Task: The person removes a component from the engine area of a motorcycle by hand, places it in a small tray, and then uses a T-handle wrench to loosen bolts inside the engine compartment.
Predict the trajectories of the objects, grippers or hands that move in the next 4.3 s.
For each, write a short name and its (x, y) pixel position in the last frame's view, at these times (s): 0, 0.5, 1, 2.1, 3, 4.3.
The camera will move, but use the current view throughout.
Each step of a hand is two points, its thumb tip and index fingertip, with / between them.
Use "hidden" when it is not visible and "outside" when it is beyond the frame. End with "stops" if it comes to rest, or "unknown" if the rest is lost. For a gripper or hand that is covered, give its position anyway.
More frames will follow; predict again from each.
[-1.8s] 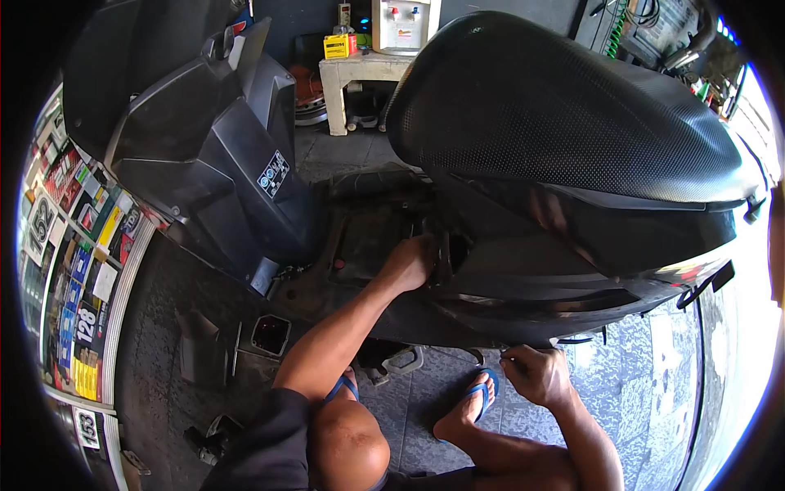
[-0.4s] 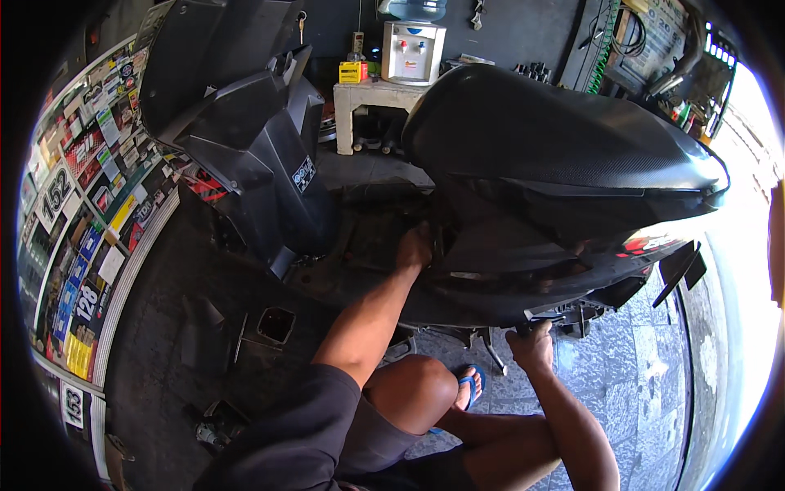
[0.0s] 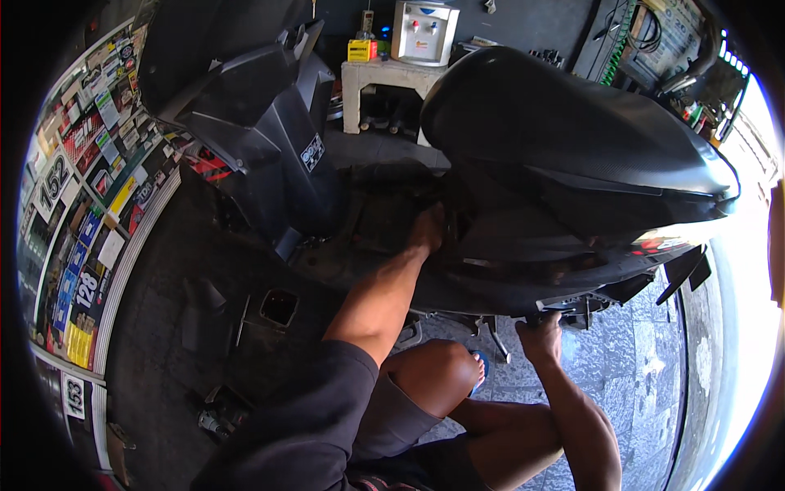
left hand: (441, 203)/(443, 210) (445, 205)/(449, 211) (447, 204)/(451, 212) (445, 204)/(449, 212) (446, 204)/(450, 213) (413, 200)/(430, 223)
right hand: (521, 325)/(547, 316) (525, 322)/(551, 312) (523, 313)/(552, 311) (530, 326)/(551, 316) (530, 326)/(551, 315) (525, 354)/(548, 326)

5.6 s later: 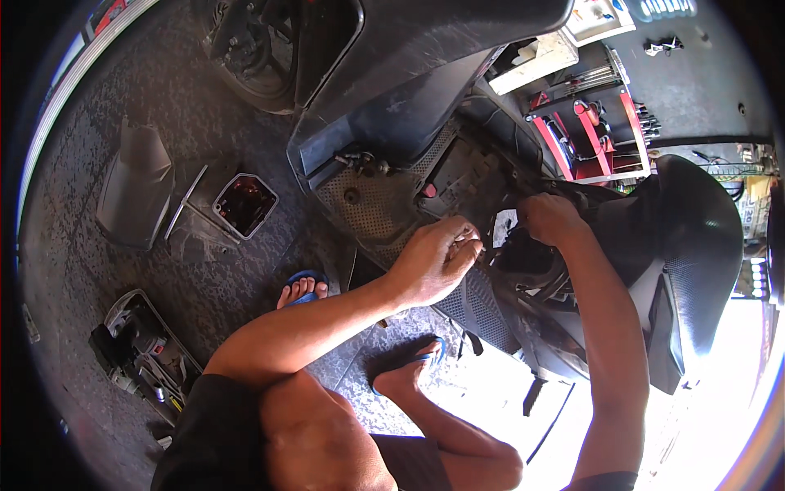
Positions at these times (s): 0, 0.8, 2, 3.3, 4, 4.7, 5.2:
small metal wrench: hidden hidden hidden (410, 286) (425, 281) (253, 327) (257, 295)
dirty grey rag: (182, 383) (182, 383) (182, 383) (182, 383) (182, 383) (198, 392) (271, 361)
left hand: (481, 242)/(474, 241) (478, 241)/(474, 240) (487, 242)/(478, 240) (381, 213)/(371, 254) (202, 385)/(205, 388) (183, 379)/(190, 379) (260, 304)/(283, 311)
right hand: (534, 220)/(529, 219) (528, 225)/(526, 208) (530, 224)/(532, 215) (440, 314)/(438, 337) (480, 281)/(471, 279) (259, 290)/(266, 297) (258, 282)/(271, 295)

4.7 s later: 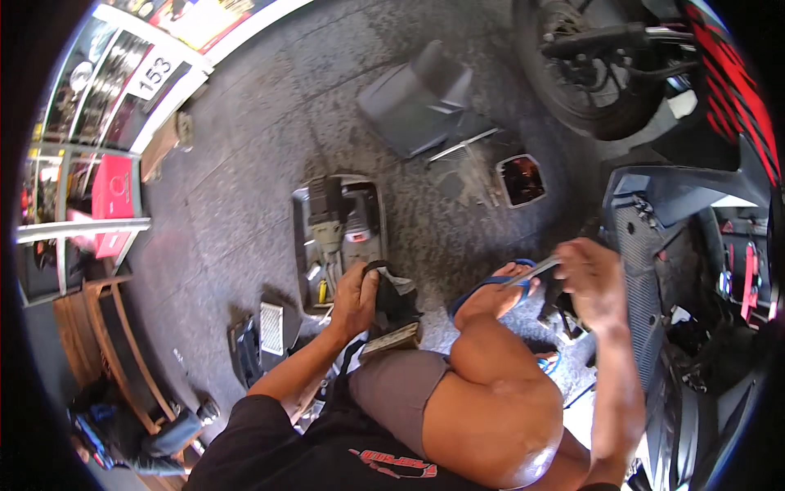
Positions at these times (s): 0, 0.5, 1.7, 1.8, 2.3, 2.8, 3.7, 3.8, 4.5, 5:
small metal wrench: (531, 271) (542, 251) (416, 267) hidden hidden hidden hidden hidden hidden hidden
dirty grey rag: (391, 292) (536, 303) (408, 299) (382, 300) (382, 300) hidden hidden hidden hidden hidden
left hand: (375, 274)/(377, 278) (547, 258)/(547, 275) (384, 233)/(389, 237) (339, 244)/(351, 252) (338, 255)/(331, 251) (429, 234)/(424, 214) (573, 283)/(570, 277) (573, 280)/(568, 274) (569, 277)/(566, 281) (584, 255)/(575, 273)
right hand: (565, 248)/(557, 256) (554, 242)/(547, 258) (437, 280)/(429, 280) (432, 274)/(421, 270) (517, 271)/(505, 276) (556, 297)/(555, 306) (577, 337)/(578, 328) stops

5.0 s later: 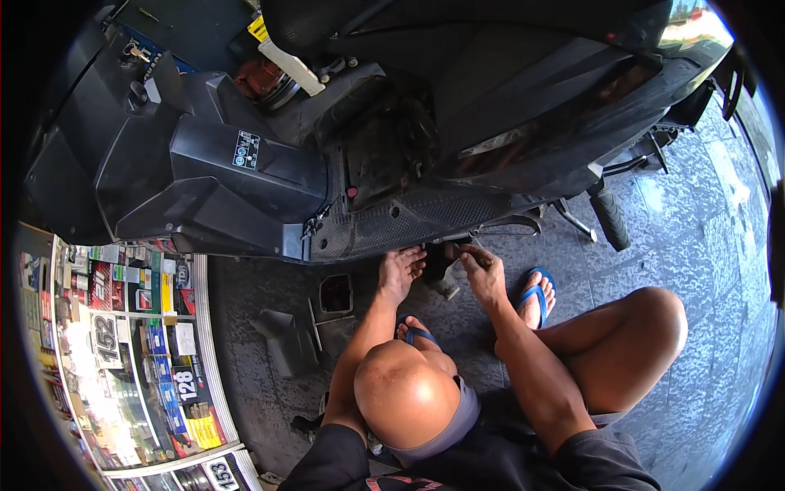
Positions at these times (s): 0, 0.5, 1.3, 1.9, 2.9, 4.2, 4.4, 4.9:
left hand: (396, 244)/(420, 249) (396, 245)/(422, 252) (387, 247)/(410, 243) (387, 249)/(402, 238) (417, 239)/(445, 241) (405, 298)/(385, 290) (389, 359)/(374, 354) (378, 428)/(375, 430)
right hand: (465, 256)/(463, 250) (458, 258)/(455, 251) (457, 260)/(454, 252) (456, 252)/(456, 245) (469, 248)/(465, 240) (422, 246)/(417, 252) (398, 259)/(402, 265) (383, 284)/(386, 291)

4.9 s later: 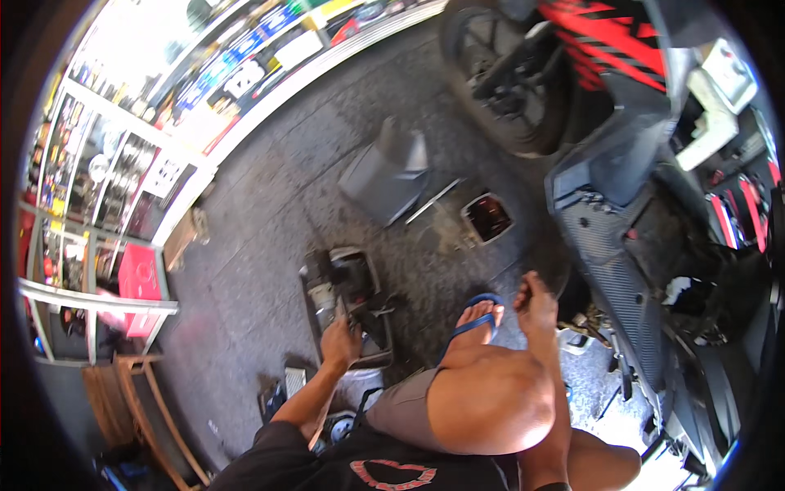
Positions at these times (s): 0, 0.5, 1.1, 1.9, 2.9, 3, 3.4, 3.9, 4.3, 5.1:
dirty grey rag: (362, 319) (546, 278) (667, 409) (675, 400) (679, 411) (680, 414) (678, 399) (666, 379) (660, 384) (659, 392)
left hand: (359, 327)/(352, 322) (551, 254)/(548, 268) (710, 284)/(720, 312) (648, 367)/(682, 332) (636, 380)/(666, 360) (638, 362)/(665, 337) (650, 411)/(667, 393) (628, 402)/(640, 385) (623, 406)/(636, 395) (651, 411)/(651, 414)
right hand: (532, 272)/(527, 278) (575, 239)/(535, 253) (662, 392)/(656, 369) (675, 401)/(682, 379) (688, 430)/(697, 398) (686, 431)/(695, 398) (676, 399)/(678, 381) (653, 395)/(656, 380) (650, 392)/(656, 378) (671, 405)/(669, 388)

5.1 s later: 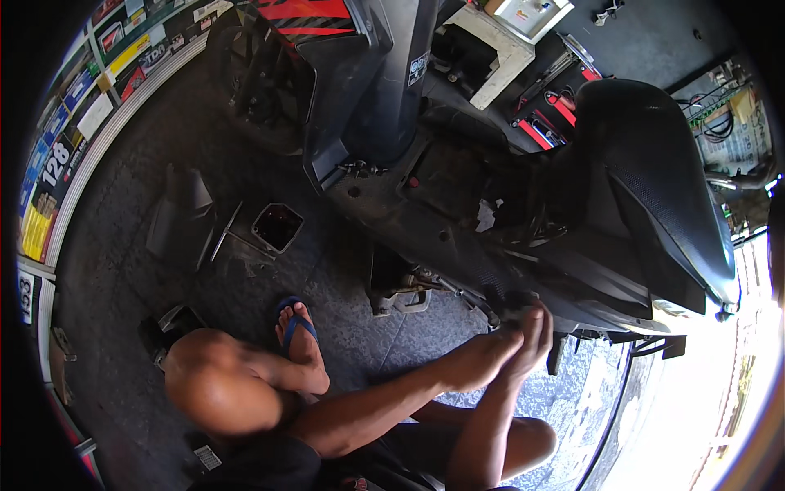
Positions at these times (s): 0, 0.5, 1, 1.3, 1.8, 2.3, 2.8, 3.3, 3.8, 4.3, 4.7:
dirty grey rag: (515, 307) (448, 371) (489, 326) (532, 328) (439, 371) (535, 328) (493, 324) (388, 268) (163, 216) (181, 238) (181, 238)
left hand: (517, 327)/(525, 328) (506, 307)/(511, 302) (497, 296)/(488, 273) (514, 318)/(513, 302) (471, 271)/(463, 290) (540, 347)/(524, 268) (509, 319)/(492, 282) (417, 249)/(387, 221) (167, 194)/(152, 198) (243, 258)/(218, 235) (290, 260)/(248, 227)
right hand: (540, 311)/(530, 297) (459, 347)/(444, 339) (516, 327)/(528, 297) (554, 303)/(560, 290) (463, 341)/(440, 331) (548, 324)/(535, 302) (504, 327)/(497, 309) (433, 300)/(437, 294) (522, 297)/(513, 295) (481, 358)/(475, 356) (450, 367)/(449, 357)

